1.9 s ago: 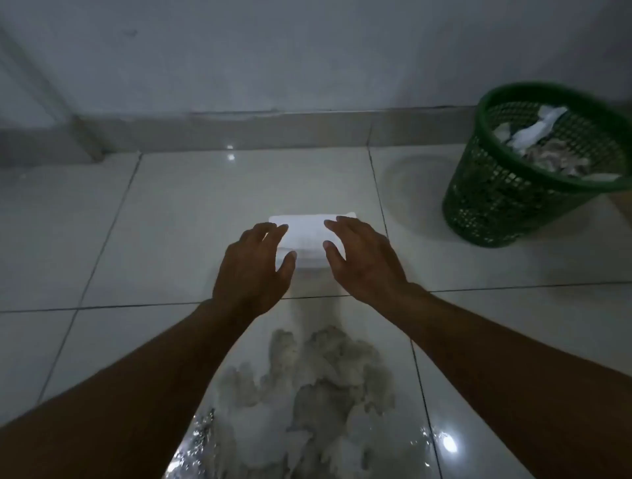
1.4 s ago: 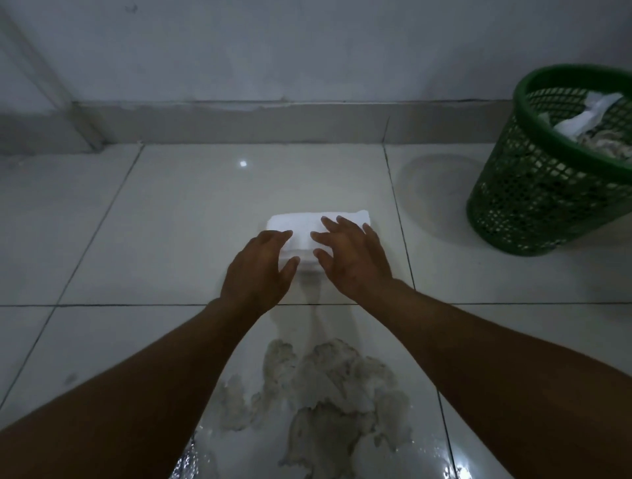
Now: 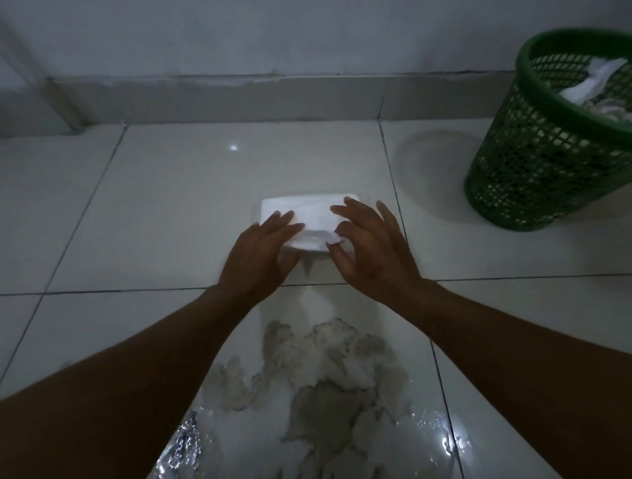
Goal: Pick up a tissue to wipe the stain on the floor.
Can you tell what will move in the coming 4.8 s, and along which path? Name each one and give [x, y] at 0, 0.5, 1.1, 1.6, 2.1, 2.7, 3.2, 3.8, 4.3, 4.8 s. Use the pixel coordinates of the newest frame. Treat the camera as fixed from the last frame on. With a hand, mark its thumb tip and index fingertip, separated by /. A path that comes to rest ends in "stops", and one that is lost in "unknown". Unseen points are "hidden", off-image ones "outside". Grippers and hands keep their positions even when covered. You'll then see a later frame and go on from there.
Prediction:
white paper tissue: [316, 235] [353, 224] [390, 215] [366, 316] [323, 361] [311, 410] [311, 395] [325, 400] stops
white paper tissue: hidden hidden hidden [313, 236] [313, 236] [313, 236] [313, 236] [313, 236] [313, 236] [308, 247]
left hand: [296, 257]/[294, 225] [305, 246]/[300, 218] [312, 249]/[305, 211] [355, 321]/[366, 281] [265, 384]/[284, 368] [281, 371]/[291, 335] [288, 377]/[287, 335] [272, 279]/[263, 235] [287, 257]/[276, 211] [283, 255]/[281, 217]
right hand: [335, 243]/[336, 236] [376, 229]/[382, 231] [421, 231]/[422, 253] [389, 317]/[391, 312] [364, 402]/[364, 396] [324, 380]/[325, 341] [300, 400]/[307, 343] [315, 284]/[308, 254] [309, 254]/[309, 223] [327, 258]/[321, 247]

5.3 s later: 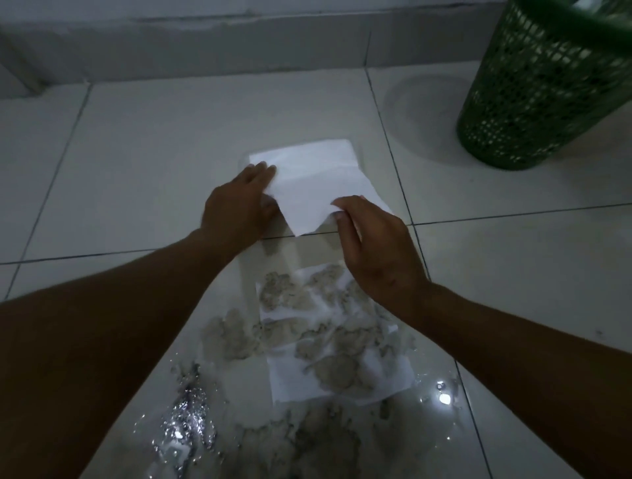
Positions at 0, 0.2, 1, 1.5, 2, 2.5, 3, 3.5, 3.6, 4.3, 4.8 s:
white paper tissue: [321, 200] [324, 195] [347, 207] [278, 248] [177, 295] [157, 371] [180, 375] [191, 367] [193, 366] [199, 365] [207, 346]
left hand: [275, 202]/[269, 164] [277, 204]/[269, 166] [280, 196]/[283, 175] [258, 249]/[250, 179] [131, 293]/[149, 271] [91, 406]/[117, 392] [150, 366]/[151, 320] [167, 366]/[165, 322] [166, 366]/[165, 322] [182, 361]/[183, 314] [222, 354]/[192, 314]
right hand: [342, 210]/[334, 205] [369, 214]/[360, 219] [414, 212]/[399, 225] [300, 232]/[301, 241] [219, 290]/[214, 286] [173, 431]/[167, 426] [182, 378]/[192, 319] [181, 392]/[194, 329] [181, 392]/[193, 329] [201, 370]/[214, 314] [296, 342]/[314, 296]

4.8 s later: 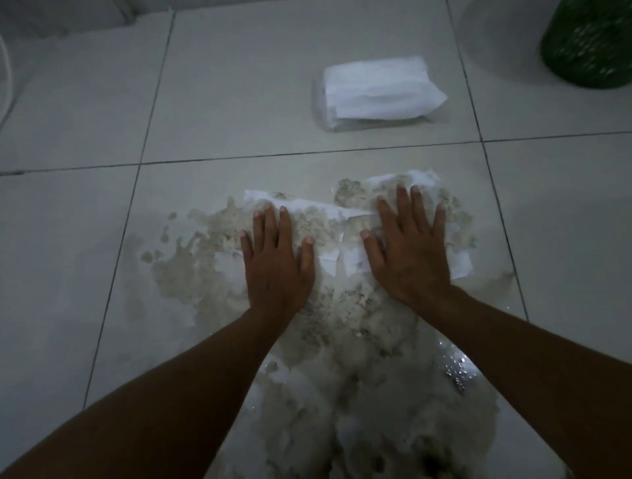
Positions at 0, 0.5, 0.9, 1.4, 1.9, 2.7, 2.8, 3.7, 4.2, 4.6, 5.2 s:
white paper tissue: [403, 225] [401, 223] [394, 221] [390, 220] [382, 250] [355, 244] [352, 245] [328, 265] [345, 270] [352, 256] [362, 238]
white paper tissue: [294, 232] [313, 225] [314, 222] [356, 211] [363, 255] [333, 241] [325, 245] [323, 263] [343, 267] [350, 254] [360, 237]
left hand: [306, 239]/[280, 208] [325, 241]/[313, 210] [326, 230]/[296, 202] [354, 222]/[348, 195] [359, 239]/[366, 217] [318, 236]/[311, 203] [300, 247]/[297, 212] [312, 274]/[320, 237] [324, 265]/[321, 231] [310, 257]/[302, 221] [307, 256]/[301, 222]
right hand: [369, 232]/[384, 199] [361, 241]/[379, 206] [378, 209]/[404, 177] [390, 227]/[389, 203] [382, 253]/[372, 226] [369, 262]/[361, 227] [373, 259]/[366, 226] [348, 283]/[336, 248] [351, 270]/[344, 250] [361, 240]/[353, 216] [346, 265]/[329, 243]

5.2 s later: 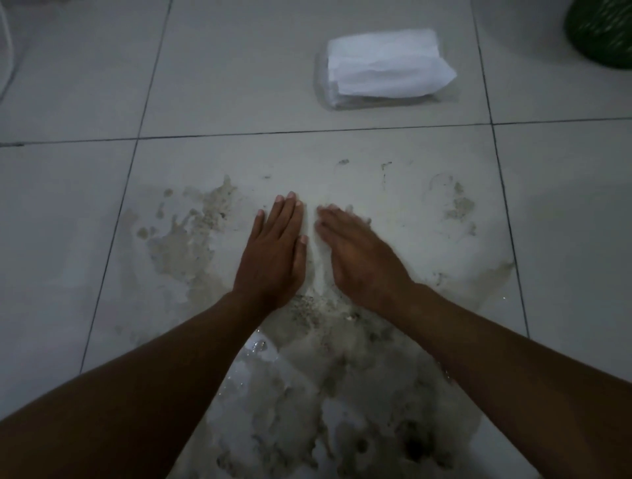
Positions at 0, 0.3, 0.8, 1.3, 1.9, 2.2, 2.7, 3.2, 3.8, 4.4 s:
white paper tissue: [355, 219] [381, 195] [401, 200] [430, 234] [458, 218] [468, 186] [449, 192] [444, 223] [441, 186] [398, 157]
white paper tissue: [355, 219] [381, 195] [401, 200] [430, 234] [458, 218] [468, 186] [449, 192] [444, 223] [441, 186] [398, 157]
left hand: [301, 237]/[297, 203] [301, 236]/[296, 200] [319, 225]/[316, 190] [387, 224]/[385, 189] [393, 224]/[392, 187] [392, 224]/[392, 187] [391, 222]/[390, 187] [381, 217]/[376, 180] [346, 198]/[332, 163] [343, 197]/[332, 163]
right hand: [340, 248]/[324, 225] [372, 219]/[358, 197] [388, 225]/[377, 202] [433, 257]/[418, 233] [441, 239]/[439, 224] [438, 202]/[443, 180] [433, 219]/[424, 198] [438, 248]/[428, 224] [438, 210]/[431, 185] [386, 178]/[379, 156]

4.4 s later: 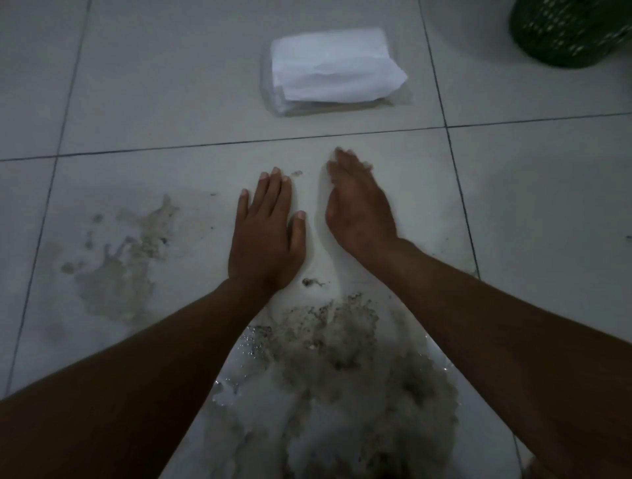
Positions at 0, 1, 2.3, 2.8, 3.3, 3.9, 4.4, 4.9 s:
white paper tissue: [354, 166] [341, 182] [421, 246] [426, 229] [402, 197] [425, 215] [393, 182] [338, 236]
white paper tissue: [354, 166] [341, 182] [421, 246] [426, 229] [402, 197] [425, 215] [393, 182] [338, 236]
left hand: [297, 213]/[283, 175] [263, 216]/[249, 180] [341, 231]/[340, 191] [342, 232]/[341, 191] [341, 230]/[340, 191] [377, 212]/[369, 172] [371, 207]/[367, 174] [276, 258]/[250, 219]
right hand: [343, 189]/[334, 164] [330, 208]/[320, 184] [426, 272]/[416, 247] [438, 256]/[427, 228] [410, 214]/[399, 193] [436, 238]/[420, 219] [401, 206]/[381, 191] [361, 248]/[338, 230]

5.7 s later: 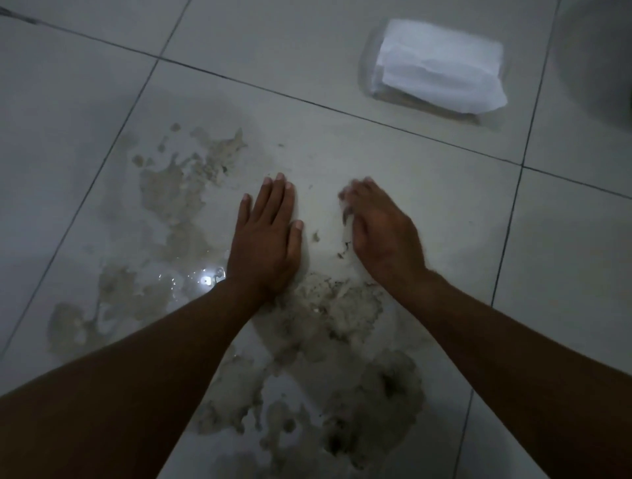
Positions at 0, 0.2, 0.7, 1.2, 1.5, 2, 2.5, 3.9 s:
white paper tissue: [352, 198] [316, 192] [331, 224] [320, 232] [370, 225] [403, 213] [403, 216] [574, 200]
white paper tissue: [352, 198] [316, 192] [331, 224] [320, 232] [370, 225] [403, 213] [403, 216] [574, 200]
left hand: [296, 220]/[286, 181] [292, 221]/[287, 183] [296, 238]/[286, 197] [294, 237]/[287, 197] [297, 235]/[288, 194] [335, 231]/[325, 188] [335, 232]/[327, 188] [511, 186]/[506, 150]
right hand: [360, 213]/[350, 192] [327, 212]/[316, 188] [333, 247]/[327, 228] [320, 249]/[310, 232] [378, 241]/[370, 223] [405, 233]/[403, 212] [415, 238]/[404, 213] [566, 187]/[564, 165]

